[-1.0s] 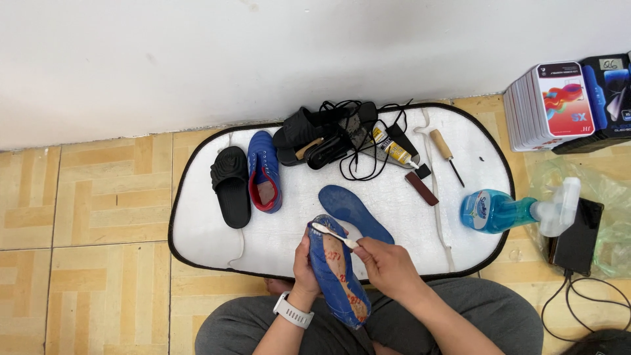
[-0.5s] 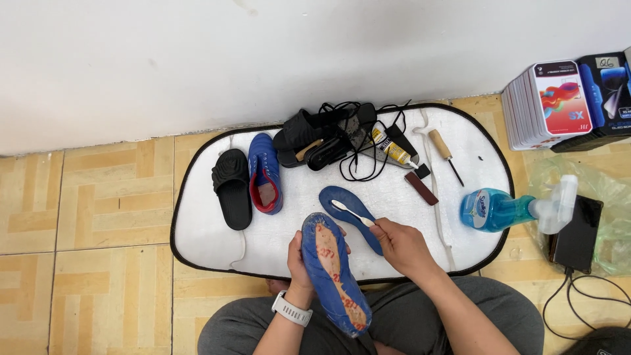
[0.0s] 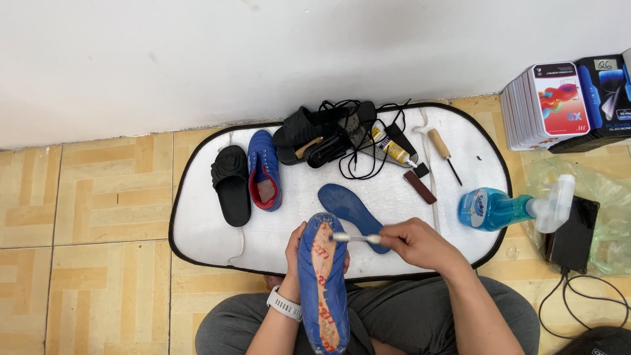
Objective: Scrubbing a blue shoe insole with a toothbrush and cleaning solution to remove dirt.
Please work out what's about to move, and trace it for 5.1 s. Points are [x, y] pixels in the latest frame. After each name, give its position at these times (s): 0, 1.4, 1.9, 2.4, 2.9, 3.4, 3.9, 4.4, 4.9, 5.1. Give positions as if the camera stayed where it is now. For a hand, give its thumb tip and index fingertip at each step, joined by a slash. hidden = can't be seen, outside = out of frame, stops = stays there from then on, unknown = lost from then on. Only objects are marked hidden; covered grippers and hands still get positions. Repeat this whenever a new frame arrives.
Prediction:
blue shoe with exposed tan underside: [322, 282] [332, 286] [330, 281] [334, 288] [336, 287] [336, 285] [334, 272] [331, 267] [330, 267] [337, 265]
white toothbrush: [370, 239] [366, 239] [361, 278] [366, 229] [358, 248] [363, 229] [347, 246] [348, 247] [354, 230] [358, 219]
left hand: [296, 230]/[332, 228] [311, 228]/[340, 232] [314, 224]/[339, 229] [320, 230]/[339, 236] [320, 231]/[340, 238] [317, 230]/[334, 235] [305, 243]/[320, 237] [300, 247]/[313, 236] [297, 243]/[312, 236] [306, 236]/[322, 231]
right hand: [379, 235]/[384, 253] [381, 242]/[382, 252] [378, 270]/[382, 276] [378, 237]/[385, 247] [371, 253]/[372, 261] [376, 236]/[374, 241] [358, 255]/[359, 260] [357, 257]/[355, 264] [364, 240]/[365, 249] [367, 228]/[370, 235]

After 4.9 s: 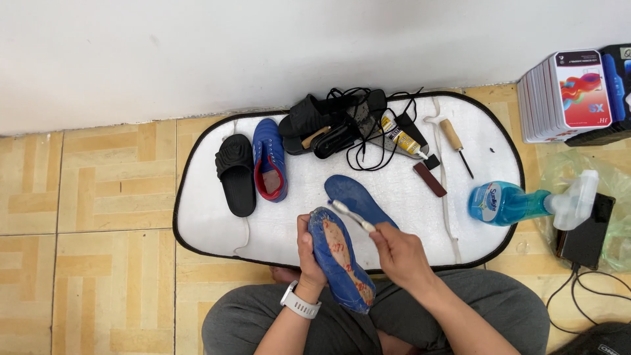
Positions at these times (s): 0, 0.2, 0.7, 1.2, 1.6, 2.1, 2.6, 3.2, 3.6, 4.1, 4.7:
blue shoe with exposed tan underside: [339, 260] [347, 259] [351, 263] [332, 276] [327, 280] [325, 280] [322, 282] [332, 283] [336, 283] [339, 283] [343, 283]
white toothbrush: [364, 223] [368, 211] [381, 219] [380, 240] [377, 258] [382, 263] [378, 237] [390, 218] [377, 258] [381, 226] [375, 233]
left hand: [306, 236]/[321, 229] [316, 229]/[332, 224] [326, 220]/[342, 222] [313, 220]/[335, 221] [312, 210]/[347, 218] [317, 211]/[362, 237] [306, 224]/[354, 238] [324, 223]/[335, 225] [327, 219]/[336, 226] [330, 222]/[340, 230] [332, 223]/[343, 233]
right hand: [374, 233]/[375, 242] [377, 221]/[380, 228] [391, 228]/[385, 233] [389, 235]/[386, 250] [383, 250]/[391, 268] [388, 254]/[384, 267] [384, 234]/[378, 245] [406, 224]/[404, 226] [394, 258]/[397, 270] [396, 227]/[392, 241] [387, 238]/[390, 246]

